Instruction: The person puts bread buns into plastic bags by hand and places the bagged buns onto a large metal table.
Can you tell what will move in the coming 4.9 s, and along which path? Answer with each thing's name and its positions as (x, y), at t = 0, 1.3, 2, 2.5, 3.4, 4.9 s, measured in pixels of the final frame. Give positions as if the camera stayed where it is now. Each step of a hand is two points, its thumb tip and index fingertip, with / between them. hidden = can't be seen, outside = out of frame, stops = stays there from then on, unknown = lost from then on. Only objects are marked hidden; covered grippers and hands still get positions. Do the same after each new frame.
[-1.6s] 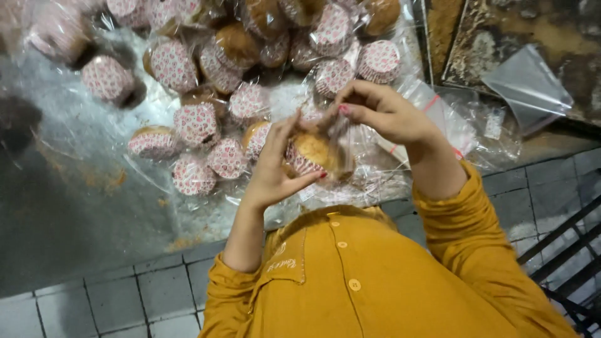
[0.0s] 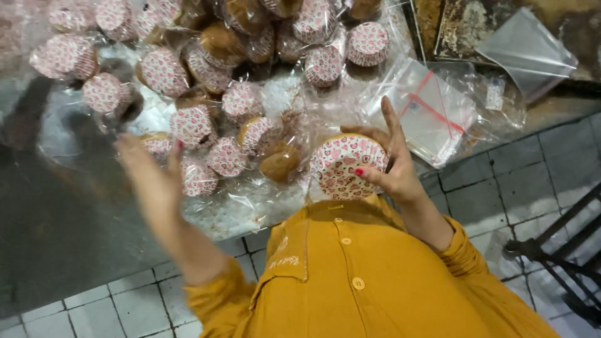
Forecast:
bun in pink patterned paper cup: (347, 167) (285, 171) (207, 136) hidden hidden hidden
bun in pink patterned paper cup: (280, 161) (280, 161) (280, 161) (271, 140) (309, 209) (322, 170)
left hand: (176, 153)/(137, 136) (261, 190)/(251, 167) (181, 150)/(177, 148) (281, 162)/(253, 120) (296, 151)/(296, 145) (195, 178)/(158, 164)
right hand: (358, 173)/(386, 101) (315, 155)/(307, 144) (280, 104)/(289, 101) (276, 111)/(280, 112) (315, 229)/(304, 143) (335, 180)/(340, 120)

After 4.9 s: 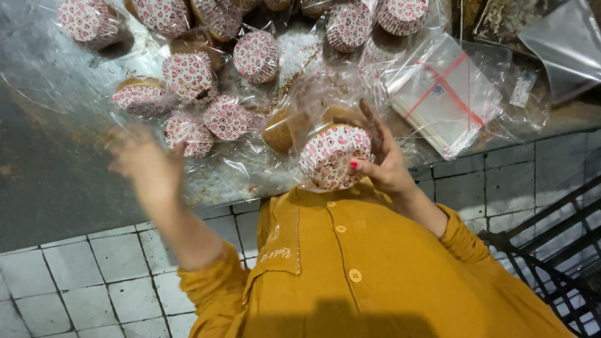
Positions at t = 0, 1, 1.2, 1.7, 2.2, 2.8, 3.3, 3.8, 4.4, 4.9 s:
bun in pink patterned paper cup: (335, 152) (272, 90) (277, 128) (278, 132) hidden hidden hidden hidden hidden hidden
bun in pink patterned paper cup: hidden hidden hidden hidden hidden hidden outside outside (307, 166) (337, 216)
bun in pink patterned paper cup: (160, 13) (160, 13) (160, 13) (160, 13) (160, 13) (160, 13) (61, 3) (74, 20) stops
bun in pink patterned paper cup: (218, 15) hidden hidden hidden hidden (216, 6) (125, 9) (131, 13) stops
left hand: (192, 143)/(150, 121) (229, 144)/(257, 133) (261, 160)/(249, 137) (258, 137)/(251, 130) (112, 87)/(114, 73) (277, 141)/(279, 131) (275, 133)/(273, 122) (286, 97)/(257, 70) (303, 192)/(267, 132) (354, 168)/(360, 163)
right hand: (352, 168)/(366, 101) (366, 115)/(337, 114) (330, 146)/(326, 122) (297, 119)/(294, 105) (300, 81)/(302, 64) outside outside (265, 7)/outside (327, 191)/(324, 105) (348, 254)/(355, 156)

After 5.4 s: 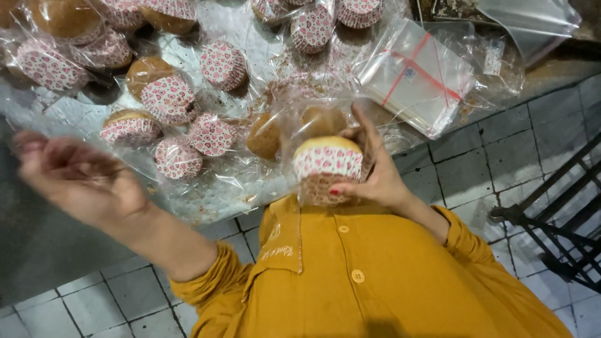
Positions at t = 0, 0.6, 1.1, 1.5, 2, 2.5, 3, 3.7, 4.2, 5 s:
bun in pink patterned paper cup: (328, 167) (318, 145) (354, 107) (336, 135) (309, 118) (291, 160) (276, 138) (225, 113) hidden hidden
bun in pink patterned paper cup: (266, 135) (266, 135) (266, 135) (266, 135) (266, 135) (266, 135) (266, 135) (266, 135) (258, 125) (396, 109)
left hand: (46, 156)/(24, 140) (280, 149)/(296, 137) (313, 173)/(277, 118) (312, 136)/(313, 127) (271, 129)/(280, 122) (265, 160)/(255, 142) (250, 157)/(237, 132) (184, 115)/(187, 112) (275, 146)/(252, 113) (362, 98)/(360, 88)
right hand: (332, 188)/(355, 107) (357, 137)/(347, 128) (367, 126)/(363, 123) (367, 126)/(367, 122) (365, 102)/(361, 99) (326, 142)/(323, 129) (303, 134)/(298, 112) (297, 105)/(296, 90) (345, 105)/(346, 94) (386, 134)/(383, 64)

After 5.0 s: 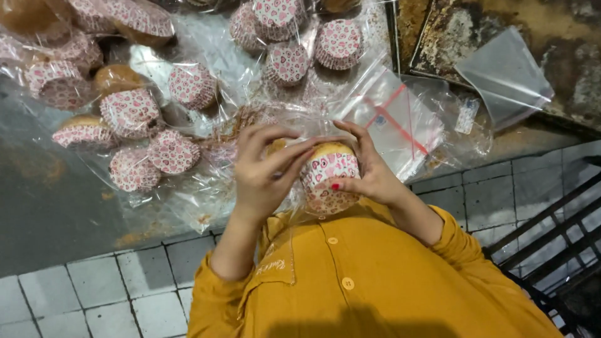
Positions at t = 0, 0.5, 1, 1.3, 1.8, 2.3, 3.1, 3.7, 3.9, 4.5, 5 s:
bun in pink patterned paper cup: (331, 176) (325, 200) (317, 186) (287, 188) (284, 148) (285, 161) hidden hidden hidden hidden hidden
bun in pink patterned paper cup: (276, 155) (276, 155) (276, 155) (276, 155) (276, 155) (277, 155) (279, 154) (277, 171) (287, 178) (294, 227) (323, 168)
left hand: (309, 151)/(307, 142) (320, 139)/(319, 131) (140, 197)/(143, 192) (255, 167)/(265, 152) (237, 154)/(265, 149) (267, 172)/(257, 147) (166, 113)/(126, 99) (286, 190)/(281, 161) (294, 202)/(264, 152) (299, 159)/(300, 151) (72, 197)/(65, 176)
right hand: (332, 188)/(340, 116) (328, 233)/(329, 134) (323, 194)/(343, 115) (341, 166)/(334, 132) (354, 135)/(332, 134) (315, 161)/(315, 133) (285, 182)/(279, 137) (305, 182)/(306, 123) (301, 215)/(306, 123) (309, 247)/(308, 149) (326, 176)/(366, 101)

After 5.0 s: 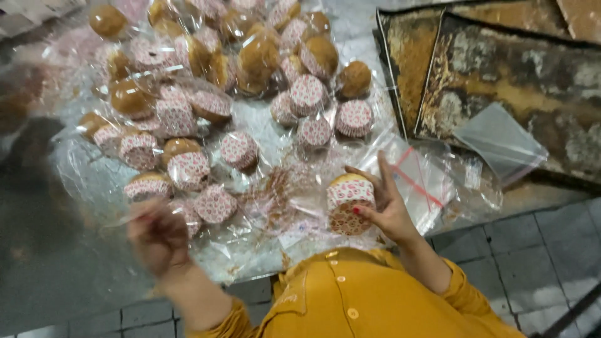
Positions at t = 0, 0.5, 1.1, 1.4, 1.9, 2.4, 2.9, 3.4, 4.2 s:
bun in pink patterned paper cup: (350, 202) (331, 222) (321, 207) (313, 190) (319, 163) (319, 202) (318, 200) hidden hidden
bun in pink patterned paper cup: (314, 132) (314, 132) (314, 132) (314, 132) (314, 132) (314, 132) (314, 132) (311, 133) (329, 194)
left hand: (152, 221)/(149, 205) (312, 198)/(317, 187) (304, 190)/(309, 177) (284, 188)/(284, 167) (280, 177)/(293, 174) (299, 208)/(291, 189) (306, 207)/(301, 198) (240, 159)/(226, 143) (320, 218)/(296, 178)
right hand: (353, 212)/(382, 151) (346, 216)/(348, 174) (336, 195)/(336, 169) (357, 184)/(352, 173) (365, 170)/(356, 160) (345, 197)/(341, 185) (333, 194)/(335, 181) (310, 135)/(335, 133) (340, 221)/(347, 158)

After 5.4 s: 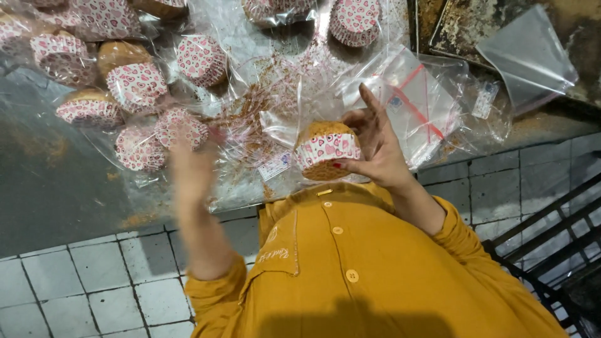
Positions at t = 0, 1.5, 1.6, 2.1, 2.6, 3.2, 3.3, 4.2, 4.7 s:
bun in pink patterned paper cup: (328, 150) (304, 81) (305, 87) (311, 114) (304, 116) hidden hidden hidden hidden
bun in pink patterned paper cup: outside outside outside outside outside outside outside (346, 178) (362, 175)
left hand: (211, 119)/(207, 100) (254, 119)/(273, 116) (256, 127)/(278, 122) (283, 134)/(273, 108) (299, 141)/(295, 91) (181, 83)/(160, 69) (225, 98)/(203, 76) (335, 131)/(334, 120) (29, 153)/(42, 121)
right hand: (334, 166)/(365, 86) (371, 103)/(353, 101) (364, 115)/(354, 111) (336, 121)/(338, 96) (324, 112)/(321, 106) outside (291, 9)/outside (342, 212)/(347, 114) (339, 182)/(369, 89)

